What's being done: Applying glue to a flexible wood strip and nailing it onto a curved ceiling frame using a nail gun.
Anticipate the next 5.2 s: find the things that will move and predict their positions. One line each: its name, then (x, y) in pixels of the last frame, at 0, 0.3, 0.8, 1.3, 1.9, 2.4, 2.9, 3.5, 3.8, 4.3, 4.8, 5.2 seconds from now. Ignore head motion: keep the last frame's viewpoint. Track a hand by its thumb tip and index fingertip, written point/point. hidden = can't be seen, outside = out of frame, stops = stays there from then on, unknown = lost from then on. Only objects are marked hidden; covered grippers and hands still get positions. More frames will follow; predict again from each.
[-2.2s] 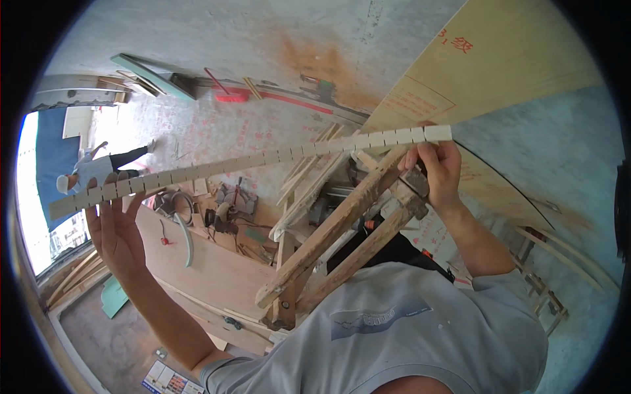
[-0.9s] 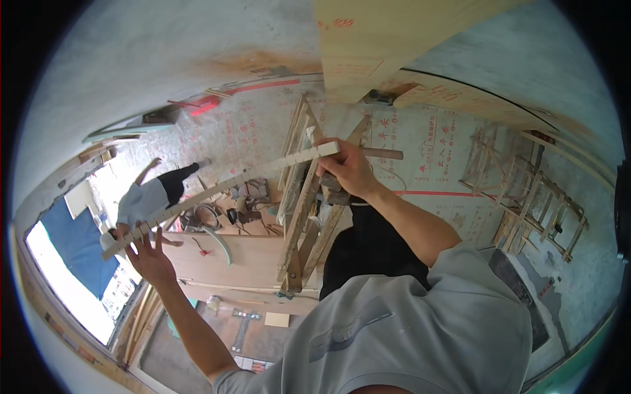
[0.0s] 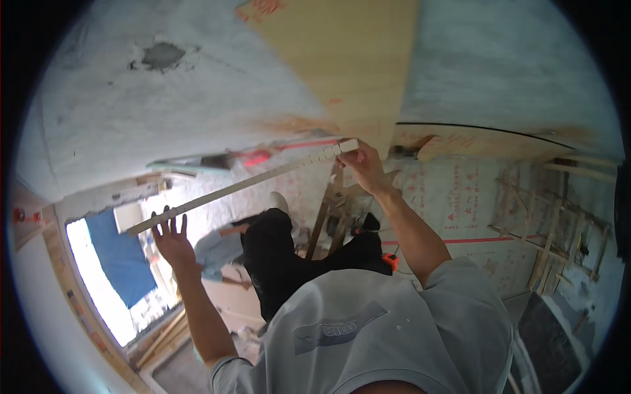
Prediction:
notched flexible wood strip: (246, 183) (275, 97) hidden hidden hidden hidden hidden hidden hidden hidden hidden hidden
left hand: (161, 224)/(154, 212) (137, 151)/(138, 134) unknown
right hand: (341, 155)/(337, 145) (437, 96)/(433, 65) unknown

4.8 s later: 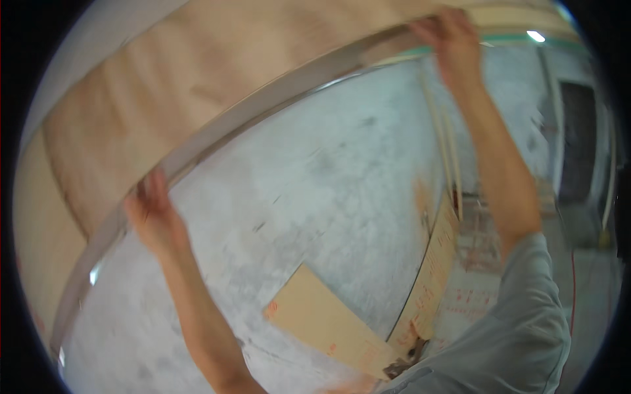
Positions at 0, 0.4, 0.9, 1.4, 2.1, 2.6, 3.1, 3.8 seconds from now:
notched flexible wood strip: (266, 86) (303, 65) (300, 64) (299, 64) (282, 72) (264, 81) (258, 83) (239, 96)
left hand: (120, 193)/(123, 173) (118, 194)/(124, 170) (108, 204)/(109, 185) (111, 197)/(109, 183) (112, 198)/(108, 179) (112, 197)/(107, 180) (110, 202)/(106, 182) (119, 183)/(122, 167)
right hand: (442, 8)/(430, 5) (454, 6)/outside (440, 9)/outside (443, 10)/outside (423, 11)/(399, 5) (349, 36)/(333, 33) (349, 37)/(339, 32) (256, 69)/(247, 78)

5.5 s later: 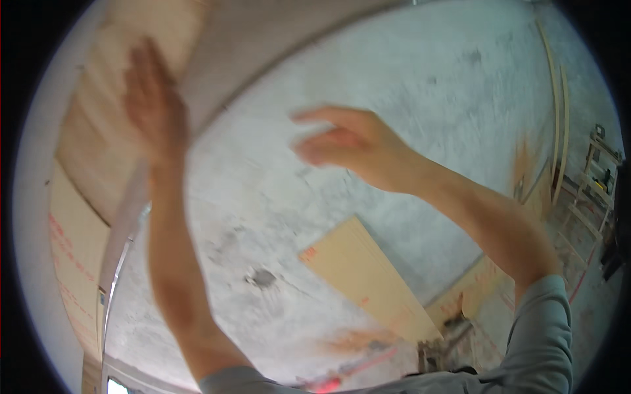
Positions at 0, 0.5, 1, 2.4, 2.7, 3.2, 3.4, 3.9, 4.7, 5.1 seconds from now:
notched flexible wood strip: (185, 69) hidden hidden (229, 10) (233, 6) (237, 4) (243, 1) (237, 1) (227, 9) (222, 13)
left hand: (156, 76)/(150, 43) (328, 250)/(328, 241) (117, 68)/(106, 42) (160, 85)/(148, 50) (162, 81)/(150, 47) (165, 78)/(150, 49) (166, 76)/(151, 47) (161, 82)/(151, 48) unknown
right hand: (308, 157)/(298, 130) (449, 351)/(452, 349) (259, 363)/(253, 357) unknown

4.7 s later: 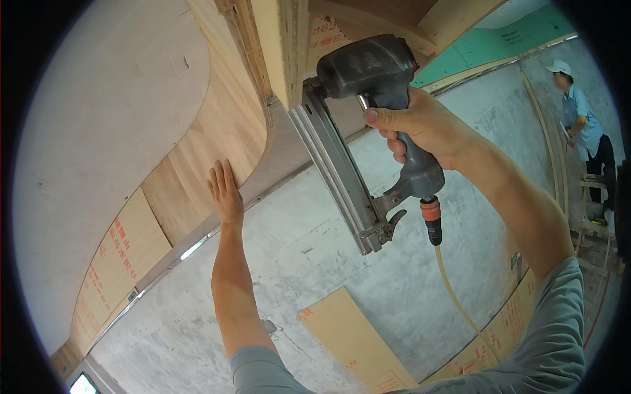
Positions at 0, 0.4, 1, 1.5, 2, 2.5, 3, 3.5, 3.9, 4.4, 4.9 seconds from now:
notched flexible wood strip: (267, 147) (265, 148) (274, 141) (279, 139) (285, 137) (287, 133) (296, 128) (280, 129) (275, 129) (280, 120) (280, 123)
gray pneumatic nail gun: (371, 130) (372, 129) (379, 129) (376, 128) (378, 126) (378, 124) (386, 141) (376, 143) (370, 144) (370, 148) (369, 150)
right hand: (362, 119)/(381, 124) (363, 117)/(384, 123) (371, 114)/(391, 117) (366, 107)/(388, 112) (365, 107)/(388, 109) (368, 107)/(386, 108) (379, 125)/(392, 129) (368, 131)/(385, 140) (366, 135)/(385, 139) (362, 132)/(384, 140) (366, 130)/(382, 141)

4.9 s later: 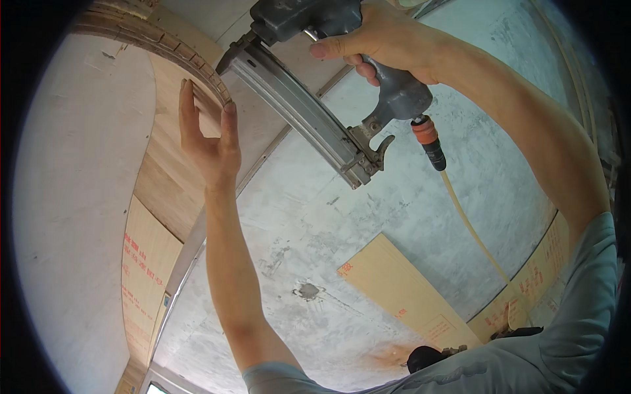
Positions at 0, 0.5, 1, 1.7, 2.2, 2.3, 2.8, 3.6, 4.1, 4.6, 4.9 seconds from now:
notched flexible wood strip: (219, 87) (229, 91) (226, 86) (225, 85) (226, 84) (222, 87) (224, 87) (235, 80) (234, 80) (244, 82) (250, 77)
gray pneumatic nail gun: (327, 77) (330, 76) (325, 74) (324, 73) (324, 68) (318, 70) (321, 71) (329, 84) (327, 85) (340, 97) (336, 102)
left hand: (235, 102)/(194, 85) (228, 117)/(230, 91) (228, 113)/(234, 91) (227, 109)/(239, 88) (226, 110)/(246, 101) (226, 110)/(243, 103) (229, 114)/(239, 96) (241, 106)/(248, 80) (240, 109)/(250, 91) (237, 130)/(242, 119) (246, 123)/(251, 113)
right hand: (314, 53)/(342, 61) (314, 50)/(338, 60) (313, 57)/(355, 60) (317, 57)/(358, 64) (314, 55)/(361, 59) (314, 56)/(358, 59) (314, 56)/(357, 64) (321, 74)/(351, 76) (321, 77)/(351, 78) (335, 85)/(356, 86) (332, 92)/(350, 93)

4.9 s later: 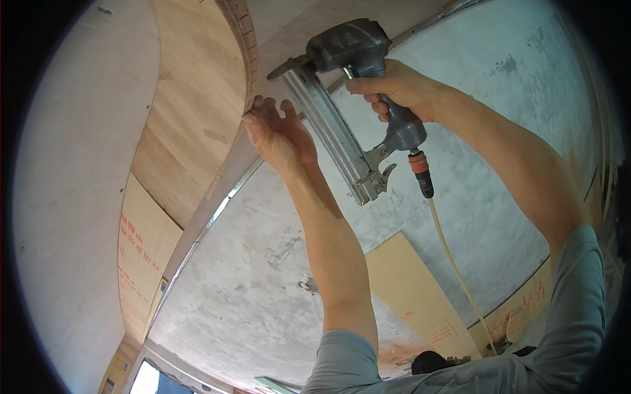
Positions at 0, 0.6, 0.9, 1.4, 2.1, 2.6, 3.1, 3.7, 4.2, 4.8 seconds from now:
notched flexible wood strip: (251, 65) (252, 64) (258, 63) (268, 67) (269, 64) (274, 66) (274, 76) (275, 78) (280, 76) (291, 76)
gray pneumatic nail gun: (350, 100) (337, 108) (341, 109) (344, 121) (330, 130) (332, 132) (324, 142) (319, 148) (380, 160) (553, 315)
left hand: (244, 118)/(252, 106) (248, 113)/(254, 91) (250, 115)/(257, 97) (248, 135)/(257, 123) (253, 131)/(261, 116) (252, 140)/(257, 127) (249, 151)/(251, 140) (253, 148)/(257, 139) (244, 149)/(249, 139) (229, 166)/(238, 155)
right hand: (346, 88)/(368, 91) (331, 94)/(358, 98) (337, 93)/(355, 95) (339, 106)/(351, 108) (323, 115)/(338, 118) (329, 118)/(336, 120) (323, 127)/(327, 129) (315, 135)/(323, 136) (380, 149)/(385, 153) (550, 330)/(560, 318)

